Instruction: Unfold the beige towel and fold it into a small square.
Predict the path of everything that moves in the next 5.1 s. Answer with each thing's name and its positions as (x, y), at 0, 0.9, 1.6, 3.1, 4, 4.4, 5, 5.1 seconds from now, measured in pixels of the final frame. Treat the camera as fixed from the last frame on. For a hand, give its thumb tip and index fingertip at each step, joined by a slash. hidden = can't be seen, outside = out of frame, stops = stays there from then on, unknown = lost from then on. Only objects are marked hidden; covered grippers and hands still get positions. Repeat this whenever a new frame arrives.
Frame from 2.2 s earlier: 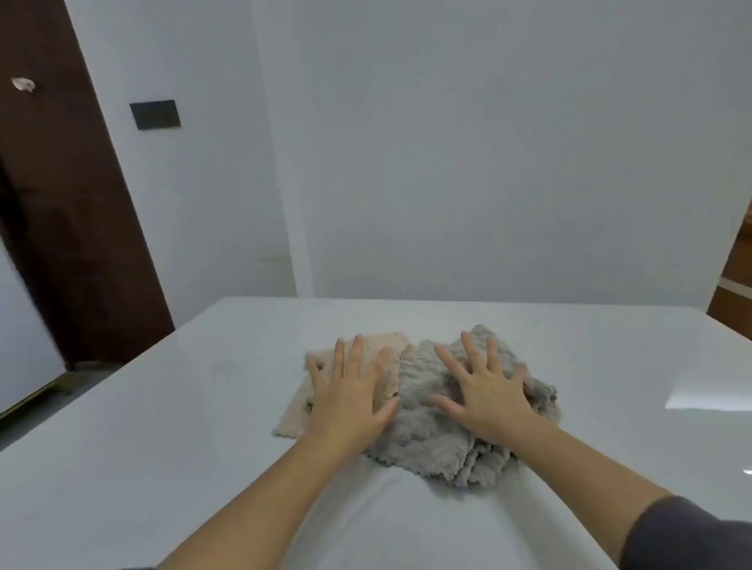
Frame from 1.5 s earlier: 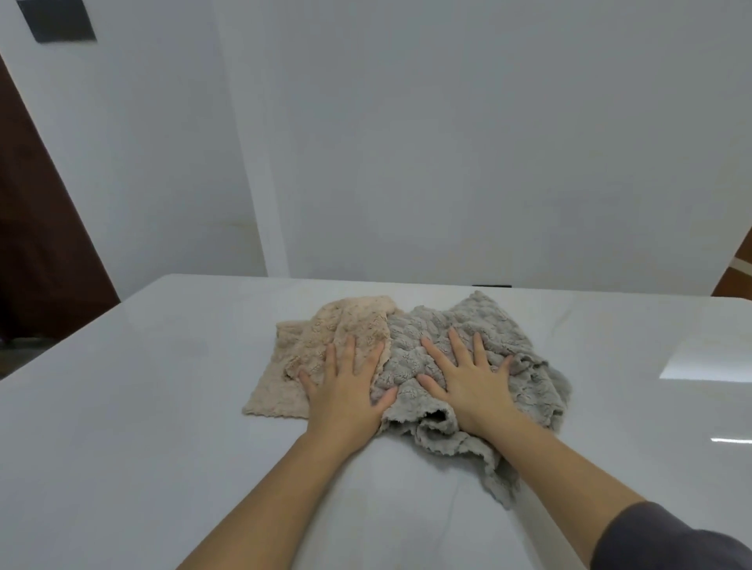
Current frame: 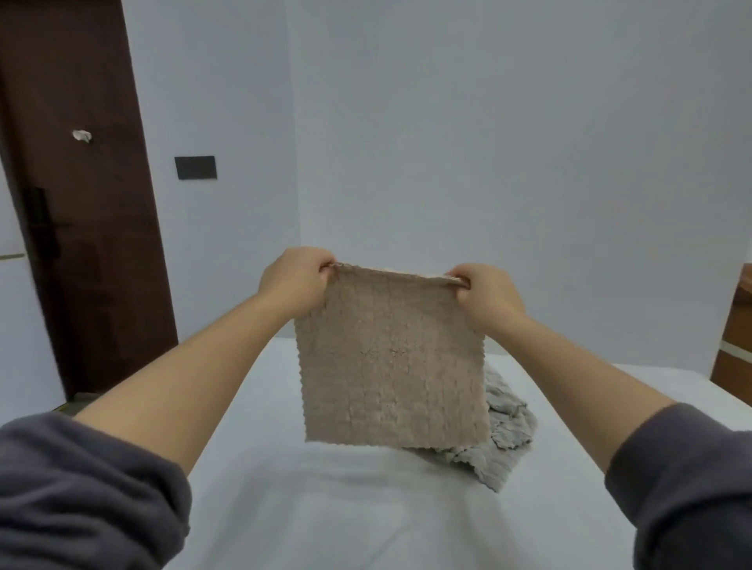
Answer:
beige textured towel: (391, 358) (403, 534) (401, 535) (432, 526) (421, 546) (431, 549) (420, 550) (420, 549)
gray textured towel: (503, 423) (503, 423) (430, 380) (440, 391) stops
left hand: (326, 265)/(332, 280) (376, 442)/(376, 449) (392, 428)/(397, 412) (416, 537)/(408, 471) (386, 506)/(377, 462) (427, 469)/(425, 440) (385, 463)/(369, 434) (385, 464)/(369, 433)
right hand: (469, 286)/(441, 284) (464, 432)/(462, 420) (446, 417)/(449, 424) (427, 480)/(430, 446) (418, 505)/(427, 468) (442, 474)/(444, 446) (423, 462)/(424, 432) (409, 478)/(404, 446)

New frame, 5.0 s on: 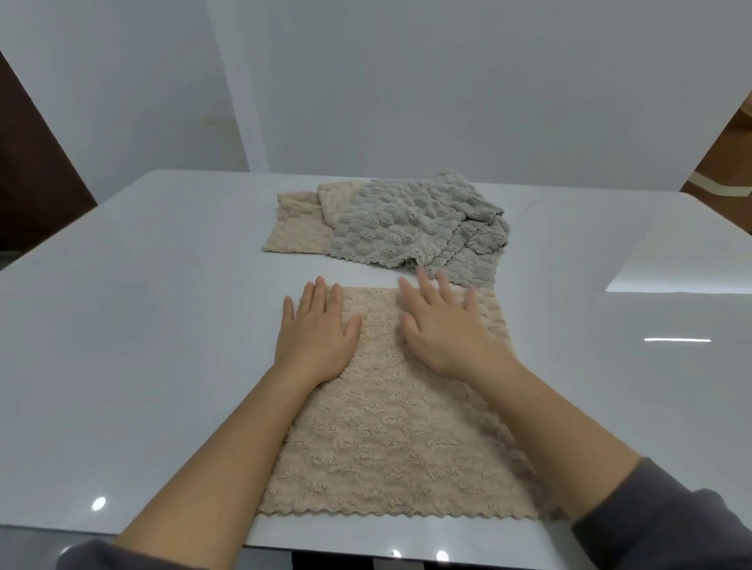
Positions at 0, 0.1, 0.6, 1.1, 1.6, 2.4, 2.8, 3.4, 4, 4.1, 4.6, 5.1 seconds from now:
beige textured towel: (397, 390) (397, 389) (396, 390) (410, 389) (404, 390) (402, 394) (402, 394) (402, 401) (400, 388) (400, 385) (402, 329) (401, 328)
left hand: (356, 311)/(334, 280) (356, 311)/(334, 279) (356, 312)/(334, 280) (387, 319)/(356, 276) (351, 397)/(328, 337) (366, 387)/(338, 326) (364, 436)/(346, 360) (321, 505)/(311, 477) (271, 440)/(286, 438) (275, 422)/(271, 438) (313, 283)/(311, 304) (311, 281)/(307, 293)
right hand: (401, 307)/(401, 274) (384, 325)/(378, 291) (385, 342)/(386, 302) (438, 335)/(455, 299) (438, 337)/(454, 300) (425, 414)/(434, 347) (435, 434)/(448, 364) (484, 508)/(475, 453) (524, 439)/(497, 426) (520, 418)/(507, 414) (491, 289)/(486, 289) (480, 291)/(478, 286)

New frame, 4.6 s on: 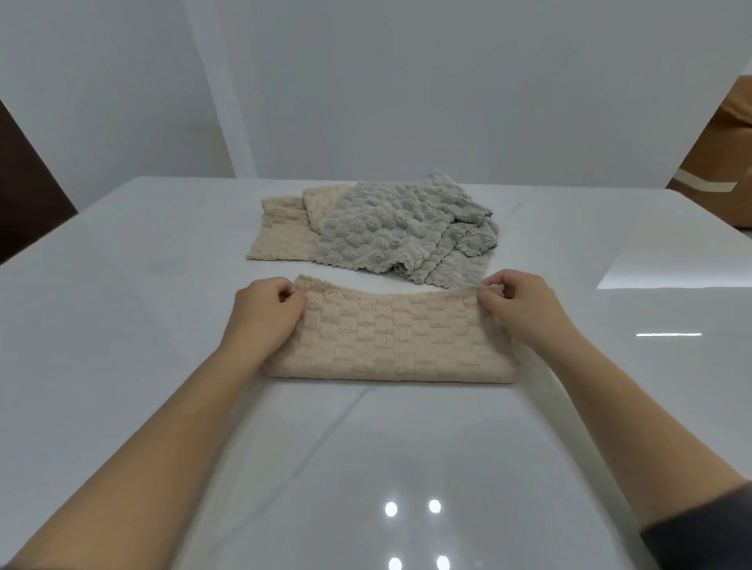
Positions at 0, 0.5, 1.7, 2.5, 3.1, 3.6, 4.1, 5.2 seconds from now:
beige textured towel: (391, 337) (391, 336) (382, 334) (383, 336) (384, 335) (389, 336) (385, 334) (376, 335)
left hand: (298, 292)/(295, 314) (296, 290)/(292, 303) (337, 312)/(326, 280) (331, 315)/(316, 282) (420, 296)/(411, 264) (355, 302)/(349, 284) (312, 303)/(308, 286) (308, 295)/(306, 264)
right hand: (482, 294)/(476, 293) (471, 295)/(469, 290) (398, 289)/(401, 248) (428, 317)/(443, 285) (432, 317)/(447, 285) (431, 318)/(448, 284) (409, 304)/(427, 267) (418, 308)/(433, 269)

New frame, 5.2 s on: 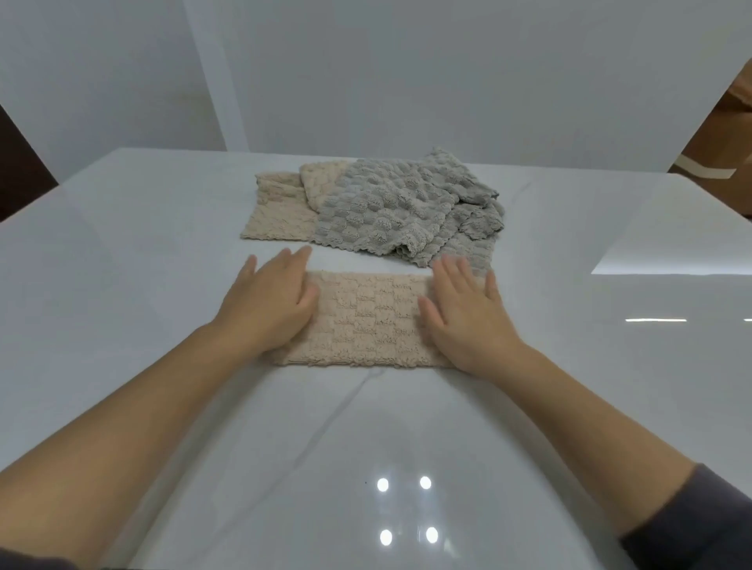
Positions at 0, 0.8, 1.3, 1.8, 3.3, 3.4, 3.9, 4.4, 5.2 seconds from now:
beige textured towel: (378, 320) (384, 320) (355, 324) (395, 319) (409, 362) (412, 358) (409, 361) stops
left hand: (308, 278)/(305, 245) (317, 302)/(303, 306) (305, 240)/(308, 256) (372, 283)/(360, 255) (376, 316)/(364, 308) (378, 314)/(365, 309) (411, 294)/(410, 281) (419, 290)/(418, 283) (399, 329)/(406, 291)
right hand: (423, 292)/(439, 252) (382, 308)/(396, 269) (360, 283)/(366, 259) (433, 257)/(384, 274) (436, 313)/(425, 295) (439, 308)/(428, 290) (432, 306)/(429, 289) (436, 313)/(432, 292) (416, 314)/(430, 275)

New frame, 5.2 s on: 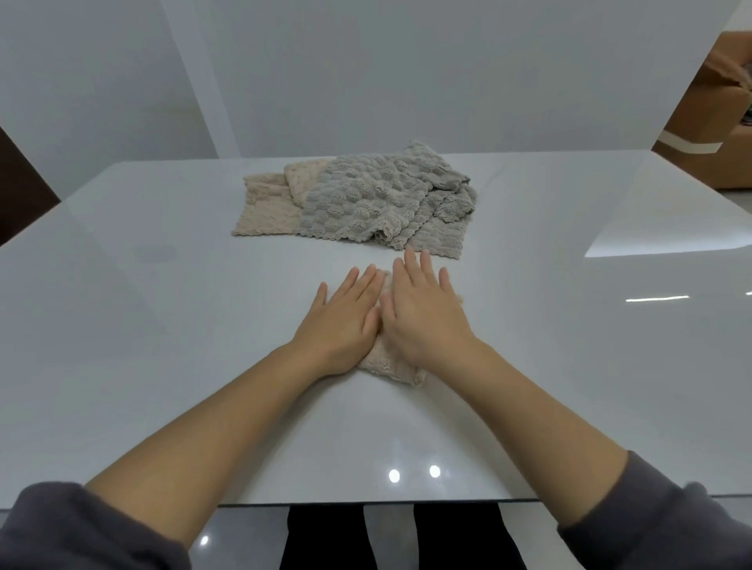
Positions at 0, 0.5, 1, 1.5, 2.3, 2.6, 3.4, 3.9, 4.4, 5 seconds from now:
beige textured towel: (390, 335) (388, 327) (346, 300) (360, 298) (354, 299) (358, 299) (340, 298) (341, 297) (339, 299) (342, 303)
left hand: (375, 303)/(382, 270) (368, 305)/(361, 263) (335, 328)/(330, 274) (355, 277)/(340, 248) (356, 279)/(341, 249) (356, 277)/(342, 248) (281, 310)/(289, 307) (311, 296)/(305, 305) (314, 309)/(297, 314) (326, 293)/(315, 259)
right hand: (388, 287)/(401, 254) (401, 307)/(425, 268) (353, 282)/(351, 249) (412, 280)/(404, 267) (384, 303)/(374, 259) (401, 313)/(390, 275) (324, 281)/(335, 248) (325, 281)/(334, 249) (323, 283)/(333, 251) (329, 276)/(333, 250)

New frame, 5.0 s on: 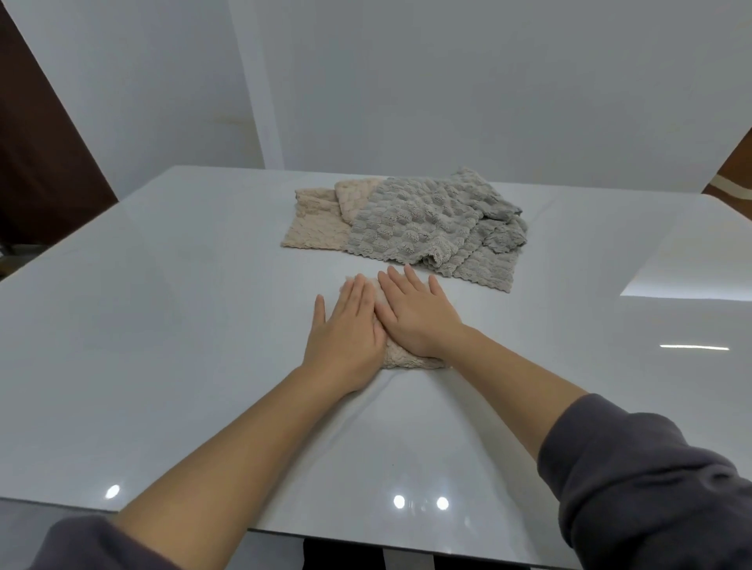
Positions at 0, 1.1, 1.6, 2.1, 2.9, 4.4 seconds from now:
left hand: (375, 315)/(365, 279) (368, 315)/(351, 280) (370, 317)/(355, 283) (372, 313)/(369, 275) (364, 313)/(360, 271) (354, 303)/(342, 310)
right hand: (378, 297)/(381, 270) (382, 309)/(385, 275) (383, 313)/(386, 279) (388, 315)/(387, 277) (390, 313)/(391, 274) (387, 325)/(395, 286)

